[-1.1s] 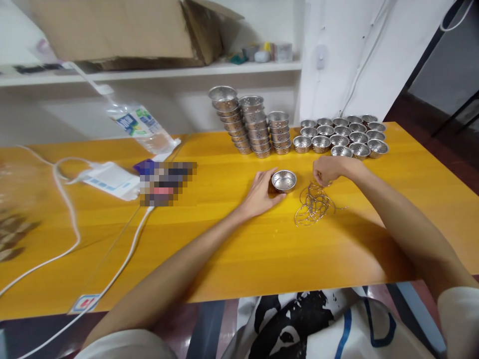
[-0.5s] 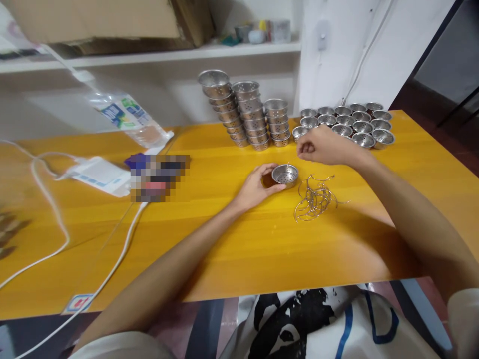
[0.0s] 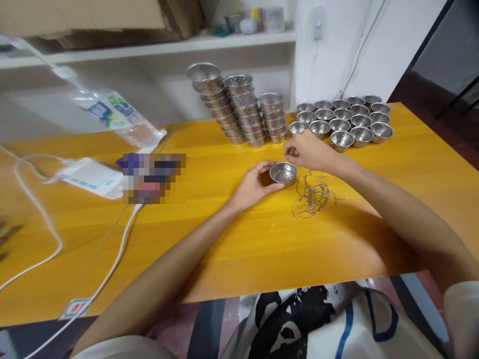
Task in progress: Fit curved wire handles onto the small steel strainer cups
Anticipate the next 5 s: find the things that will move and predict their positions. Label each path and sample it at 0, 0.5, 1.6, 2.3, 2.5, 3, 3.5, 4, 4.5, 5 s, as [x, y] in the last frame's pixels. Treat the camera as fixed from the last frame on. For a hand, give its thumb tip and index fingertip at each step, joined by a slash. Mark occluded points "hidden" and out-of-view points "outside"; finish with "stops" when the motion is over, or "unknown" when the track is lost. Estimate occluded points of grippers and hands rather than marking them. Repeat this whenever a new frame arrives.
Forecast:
small steel strainer cup: [283, 174] [279, 176] [269, 181] [268, 179] [266, 172] [319, 140] stops
curved wire handle: [286, 160] [277, 167] [268, 176] [269, 173] hidden hidden hidden hidden hidden hidden
left hand: [285, 186]/[276, 166] [287, 189]/[279, 171] [283, 194]/[276, 179] [282, 188]/[274, 175] [278, 182]/[266, 158] [278, 180]/[272, 156] [275, 180]/[273, 159] [274, 181]/[274, 160] stops
right hand: [291, 154]/[288, 161] [278, 166]/[273, 163] [268, 182]/[279, 181] [269, 175]/[274, 173] [272, 173]/[269, 157] [323, 132]/[316, 129] [324, 133]/[318, 131] [340, 128]/[332, 123] [331, 132]/[323, 124] [326, 134]/[321, 127]

